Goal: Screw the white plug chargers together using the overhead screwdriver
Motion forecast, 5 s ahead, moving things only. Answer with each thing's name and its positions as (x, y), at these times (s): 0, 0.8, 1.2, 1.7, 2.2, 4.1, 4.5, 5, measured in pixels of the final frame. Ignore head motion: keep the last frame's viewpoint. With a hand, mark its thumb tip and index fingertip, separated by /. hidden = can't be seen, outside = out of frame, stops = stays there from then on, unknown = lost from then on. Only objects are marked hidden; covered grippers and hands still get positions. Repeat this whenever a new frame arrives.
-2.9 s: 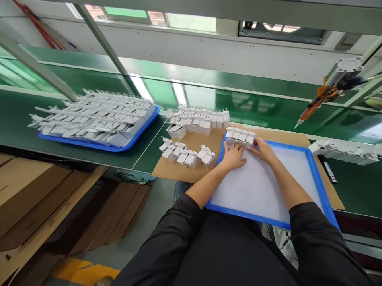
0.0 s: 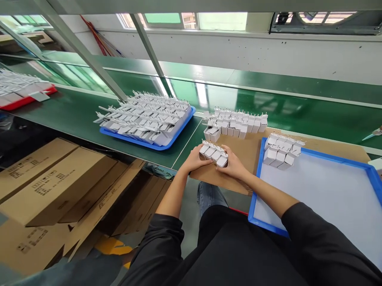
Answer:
blue plastic tray: (319, 195) (319, 195) (319, 195) (319, 195) (319, 195) (230, 196) (219, 193) (214, 191)
row of white plug chargers: (214, 153) (280, 176) (282, 177) (278, 173) (273, 172) (177, 156) stops
white plug charger: (209, 134) (209, 134) (209, 134) (209, 134) (209, 134) (209, 134) (209, 134) (221, 131)
white plug charger: (215, 133) (215, 133) (215, 133) (215, 133) (215, 133) (215, 133) (215, 133) (228, 131)
left hand: (212, 161)/(209, 146) (272, 182)/(267, 162) (275, 186)/(263, 156) (273, 182)/(259, 155) (272, 182)/(255, 154) (178, 171)/(178, 169) (171, 164)/(172, 164) (169, 163)/(172, 163)
right hand: (217, 169)/(220, 146) (286, 192)/(289, 168) (287, 194)/(292, 171) (284, 187)/(289, 169) (288, 174)/(295, 156) (288, 188)/(287, 186) (265, 174)/(267, 168) (214, 134)/(207, 137)

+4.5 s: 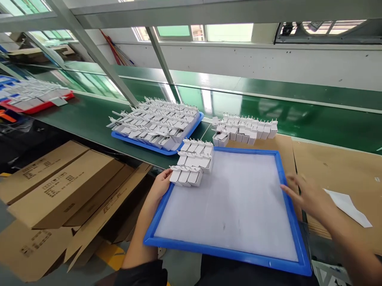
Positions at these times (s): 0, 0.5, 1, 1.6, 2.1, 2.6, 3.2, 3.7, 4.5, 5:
blue plastic tray: (228, 203) (222, 199) (219, 189) (214, 184) (219, 186) (226, 189) stops
white plug charger: (217, 139) (230, 136) (248, 132) (297, 165) (289, 150) (306, 167) (332, 193) (316, 189) (323, 195) (332, 198)
white plug charger: (224, 138) (237, 137) (255, 135) (306, 171) (300, 154) (302, 158) (304, 162) stops
left hand: (179, 170)/(179, 170) (177, 169)/(179, 169) (175, 163)/(178, 162) (169, 170)/(169, 170) unknown
right hand: (278, 183)/(279, 176) (222, 139)/(215, 142) (260, 126)/(250, 128) (316, 166)/(297, 165) (288, 163)/(275, 163) unknown

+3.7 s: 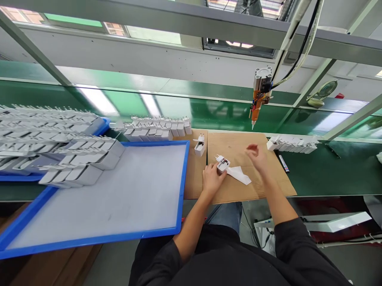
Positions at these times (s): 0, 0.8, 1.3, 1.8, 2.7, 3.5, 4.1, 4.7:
white plug charger: (223, 165) (220, 168) (221, 168) (222, 168) (221, 168) (221, 169) (218, 171) (213, 167)
orange and silver overhead screwdriver: (260, 96) (256, 118) (252, 120) (252, 118) (252, 118) (252, 118) (259, 111) (263, 117)
left hand: (224, 171)/(221, 164) (224, 172)/(219, 162) (227, 172)/(223, 162) (227, 171)/(223, 162) (227, 171)/(223, 162) (224, 174)/(219, 165) (219, 175)/(216, 164) (200, 153)/(188, 145)
right hand: (245, 149)/(247, 144) (225, 154)/(234, 137) (222, 154)/(233, 138) (223, 153)/(233, 137) (223, 153)/(232, 137) (224, 152)/(234, 136) (240, 134)/(247, 118) (245, 139)/(252, 125)

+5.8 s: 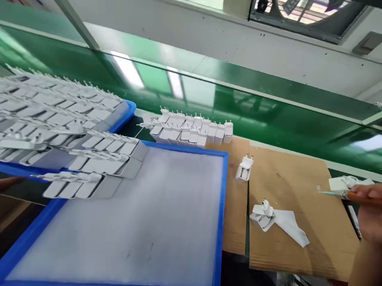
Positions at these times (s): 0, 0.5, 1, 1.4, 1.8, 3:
white plug charger: (245, 168) (245, 168) (245, 168) (238, 162) (234, 169) (295, 247)

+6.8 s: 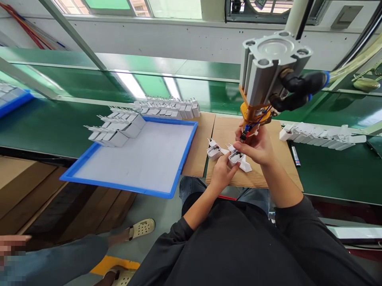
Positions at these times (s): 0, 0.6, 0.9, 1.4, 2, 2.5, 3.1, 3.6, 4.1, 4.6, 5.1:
white plug charger: (235, 157) (234, 157) (235, 157) (235, 159) (234, 158) (231, 159) (227, 164) stops
orange and silver overhead screwdriver: (258, 107) (256, 107) (257, 107) (257, 109) (258, 108) (257, 107) (272, 94) (271, 87) (272, 70) stops
left hand: (238, 163)/(232, 152) (239, 163)/(232, 152) (238, 163)/(232, 152) (238, 163)/(233, 155) (238, 163)/(232, 152) (234, 164)/(230, 154) (227, 170)/(227, 159) (226, 169)/(225, 159) (224, 169)/(223, 162) (224, 169)/(224, 162) (216, 162)/(209, 151)
right hand: (232, 145)/(242, 129) (231, 145)/(239, 128) (232, 145)/(240, 129) (231, 147)/(241, 129) (232, 144)/(239, 128) (233, 145)/(240, 126) (248, 131)/(269, 105) (251, 132)/(271, 106) (226, 166)/(222, 150) (226, 166)/(223, 158) (230, 148)/(228, 138)

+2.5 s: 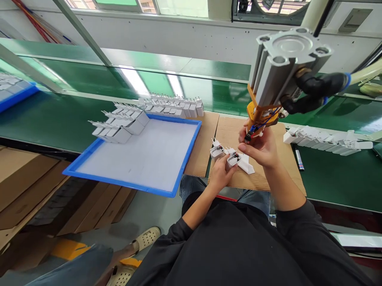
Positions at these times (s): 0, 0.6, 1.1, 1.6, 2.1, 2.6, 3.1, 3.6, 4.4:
white plug charger: (217, 150) (217, 150) (217, 150) (217, 150) (217, 150) (217, 150) (215, 149) (216, 151) (222, 157)
white plug charger: (233, 160) (228, 165) (226, 164) stops
orange and silver overhead screwdriver: (264, 109) (278, 96) (277, 88) (279, 73) stops
left hand: (236, 165)/(232, 155) (228, 171)/(229, 160) (227, 170)/(227, 159) (226, 170)/(224, 162) (226, 170)/(226, 163) (217, 162)/(211, 151) (219, 156)/(210, 142) (218, 156)/(215, 148) (226, 172)/(221, 154)
right hand: (237, 146)/(244, 127) (252, 133)/(274, 106) (254, 134)/(276, 108) (227, 167)/(225, 150) (227, 166)/(224, 159) (232, 149)/(230, 138) (267, 129)/(264, 127) (225, 148)/(221, 142) (227, 167)/(228, 155)

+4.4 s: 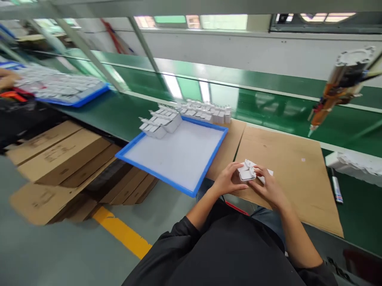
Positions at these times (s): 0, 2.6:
white plug charger: (245, 169) (226, 117)
white plug charger: (248, 175) (229, 124)
left hand: (247, 185)/(244, 166) (224, 122)/(229, 114)
right hand: (248, 180)/(250, 168) (258, 183)/(252, 176)

